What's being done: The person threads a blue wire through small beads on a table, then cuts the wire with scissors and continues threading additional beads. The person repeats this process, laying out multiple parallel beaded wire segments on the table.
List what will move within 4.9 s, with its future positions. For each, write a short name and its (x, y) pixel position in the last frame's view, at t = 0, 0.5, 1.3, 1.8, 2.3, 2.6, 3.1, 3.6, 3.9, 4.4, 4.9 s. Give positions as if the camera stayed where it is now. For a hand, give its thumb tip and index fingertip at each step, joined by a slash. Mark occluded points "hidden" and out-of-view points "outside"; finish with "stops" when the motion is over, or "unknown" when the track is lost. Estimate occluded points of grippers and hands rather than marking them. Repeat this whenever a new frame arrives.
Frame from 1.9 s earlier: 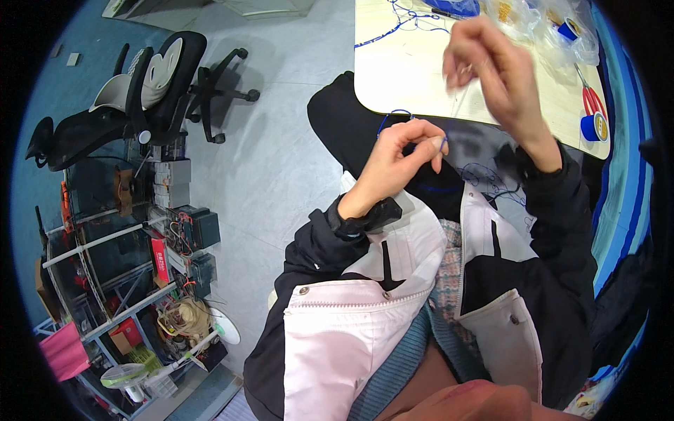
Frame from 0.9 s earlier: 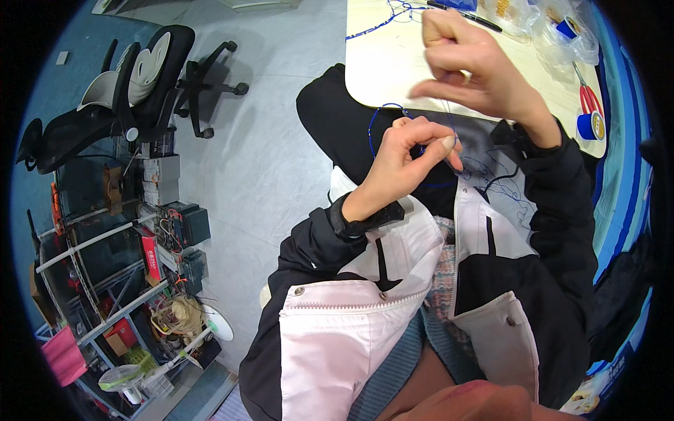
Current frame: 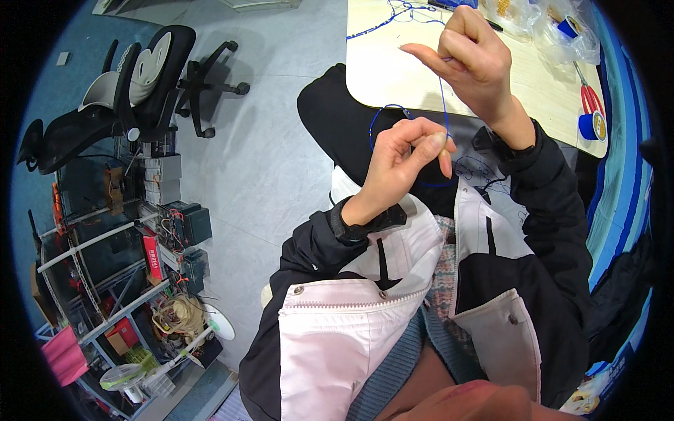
blue beaded cord with long thread ends: (396, 106) (393, 110) (428, 117) (428, 126) (432, 116) (438, 116) (422, 136) (401, 137) (427, 156) (432, 144) (433, 141)
left hand: (441, 137)/(451, 151) (433, 134)/(443, 150) (416, 127)/(430, 133) (414, 125)/(425, 133) (421, 123)/(435, 124) (427, 126)/(440, 125) (427, 122)/(432, 127) (416, 130)/(417, 134) (437, 154)/(429, 158) (424, 154)/(418, 162) (417, 133)/(433, 161)
right hand: (411, 51)/(457, 59) (400, 59)/(453, 66) (433, 134)/(433, 127) (433, 140)/(437, 131) (437, 126)/(435, 126) (442, 128)/(442, 130) (438, 134)/(441, 134) (476, 95)/(504, 108) (427, 37)/(464, 52) outside outside/(499, 18)

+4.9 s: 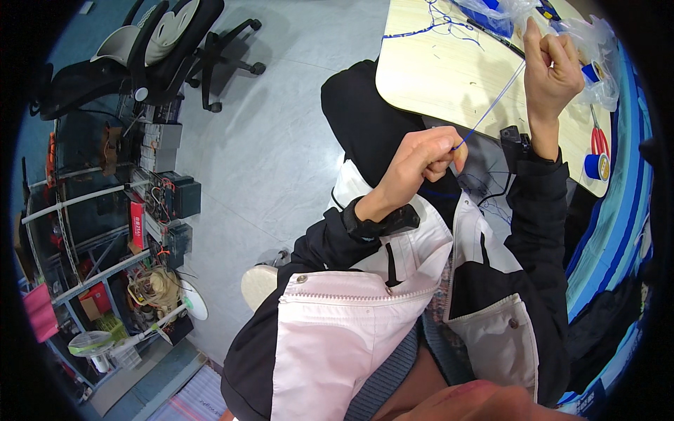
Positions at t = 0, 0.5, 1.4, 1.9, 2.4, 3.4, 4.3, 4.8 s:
blue beaded cord with long thread ends: (456, 148) (468, 161) (465, 156) (478, 155) (471, 156) (433, 146) (449, 115) (440, 141)
left hand: (446, 138)/(453, 168) (465, 167)/(448, 182) (465, 135)/(482, 149) (473, 155)/(474, 161) (467, 150)/(473, 161) (459, 81)/(475, 88) (459, 81)/(462, 84) (454, 84)/(459, 91)
right hand: (526, 25)/(536, 50) (546, 32)/(552, 56) (569, 43)/(568, 61) (574, 42)/(584, 81) (574, 42)/(584, 81) (484, 112)/(481, 101) (460, 94)/(456, 94) (501, 106)/(488, 111)

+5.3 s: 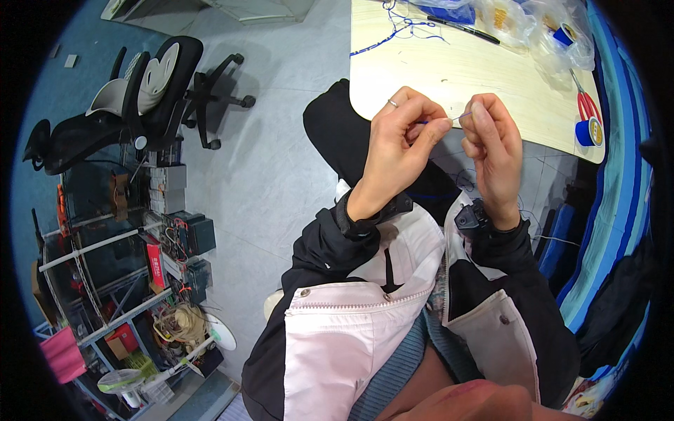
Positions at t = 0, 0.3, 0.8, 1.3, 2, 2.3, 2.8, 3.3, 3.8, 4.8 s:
blue beaded cord with long thread ends: (421, 126) (431, 193) (419, 189) (419, 195) (436, 144) (441, 156) (447, 164) (435, 193) (426, 192) (403, 153)
red-handled scissors: (583, 99) (583, 99) (583, 99) (610, 113) (485, 195) (479, 192) (479, 188) (532, 121) (548, 80) (548, 80)
left hand: (446, 123)/(441, 122) (449, 127)/(442, 128) (447, 138)/(447, 140) (448, 133)/(453, 128) (439, 156)/(447, 106) (441, 157)/(455, 124) (439, 148)/(443, 148) (445, 148)/(448, 147) (456, 133)/(459, 132) (365, 57)/(372, 54)
right hand: (477, 106)/(467, 107) (477, 114)/(472, 116) (593, 108)/(598, 108) (612, 120)/(620, 117) (511, 237)/(479, 214) (481, 226)/(474, 210) (500, 217)/(472, 211) (522, 130)/(530, 133) (471, 140)/(452, 122) (575, 87)/(563, 88)

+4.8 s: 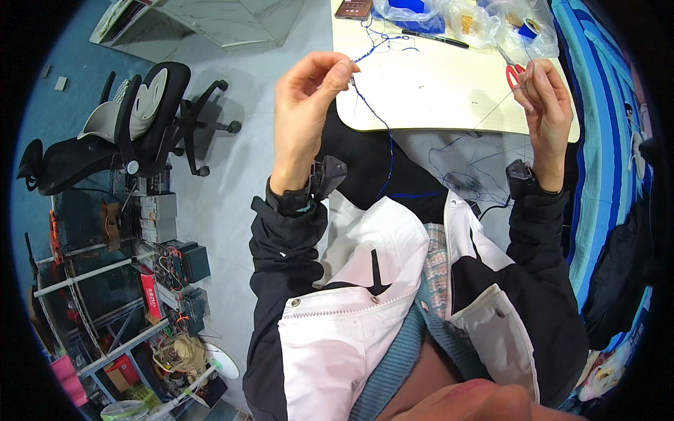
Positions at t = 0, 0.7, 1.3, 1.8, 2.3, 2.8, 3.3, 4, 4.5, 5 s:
blue beaded cord with long thread ends: (391, 147) (376, 138) (480, 92) (531, 129) (534, 129) (533, 122) (535, 125) (532, 125) (520, 125) (523, 122)
left hand: (350, 66)/(356, 64) (368, 25)/(371, 24) (340, 45)/(342, 46) (418, 114)/(415, 114) (419, 114)/(413, 114) (435, 117)/(428, 117) (441, 120)/(433, 119) (443, 121)/(434, 119) (429, 123)/(419, 113) (410, 115)/(406, 114)
right hand: (537, 69)/(526, 72) (381, 136)/(374, 132) (493, 106)/(491, 112) (570, 145)/(567, 142) (573, 146)/(567, 144) (574, 137)/(568, 133) stops

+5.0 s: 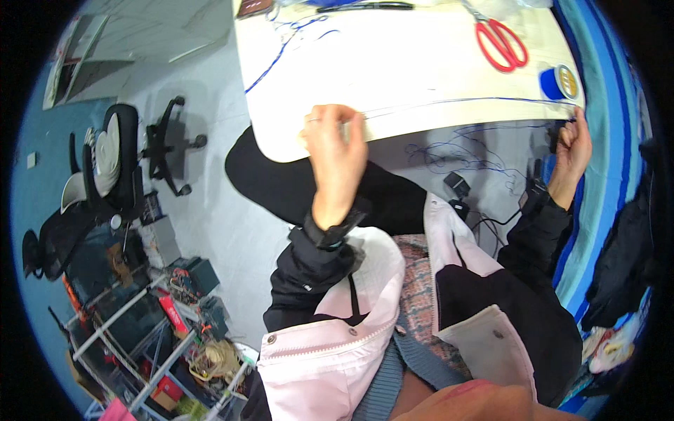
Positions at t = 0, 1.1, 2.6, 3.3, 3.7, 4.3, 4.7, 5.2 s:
blue beaded cord with long thread ends: (511, 99) hidden (433, 81) (397, 109) (398, 110) (423, 98) (427, 94) (420, 93)
left hand: (354, 118)/(349, 120) (209, 105)/(206, 101) (300, 143)/(309, 145) (238, 175)/(260, 179) (241, 147)/(256, 153) (292, 134)/(291, 137) (323, 107)/(317, 113) (323, 104)/(316, 108)

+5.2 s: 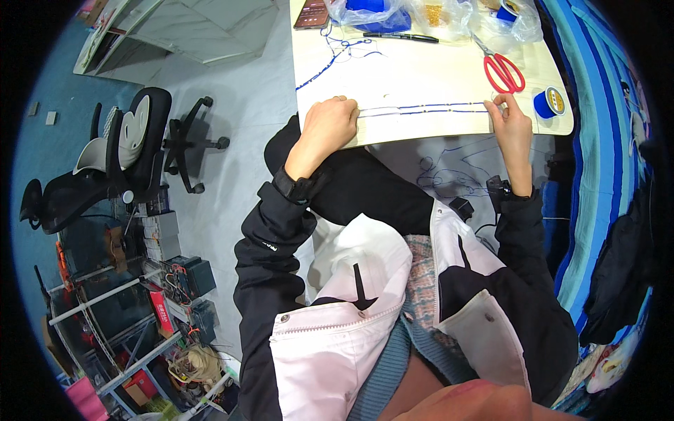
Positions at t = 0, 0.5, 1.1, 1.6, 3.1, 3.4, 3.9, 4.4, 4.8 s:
blue beaded cord with long thread ends: (434, 108) (368, 104) stops
blue beaded cord with tangled ends: (332, 61) (332, 61) (332, 61) (332, 61) (284, 65) (247, 47) (240, 39) (323, 50) (338, 68)
thin blue thread piece: hidden (501, 112) (406, 189) (402, 189) (442, 258) stops
left hand: (355, 111)/(348, 115) (323, 106)/(318, 104) (388, 197)/(390, 185) (389, 193)/(387, 186) (270, 56)/(272, 63) (216, 42)/(222, 45) (173, 36)/(181, 38) outside (318, 39)/(316, 35)
right hand: (489, 101)/(498, 105) (503, 114)/(502, 123) (402, 191)/(404, 214) (402, 184)/(407, 209) (369, 115)/(356, 83) (358, 83)/(366, 42) (362, 68)/(370, 39) (332, 22)/(327, 22) (332, 14)/(336, 13)

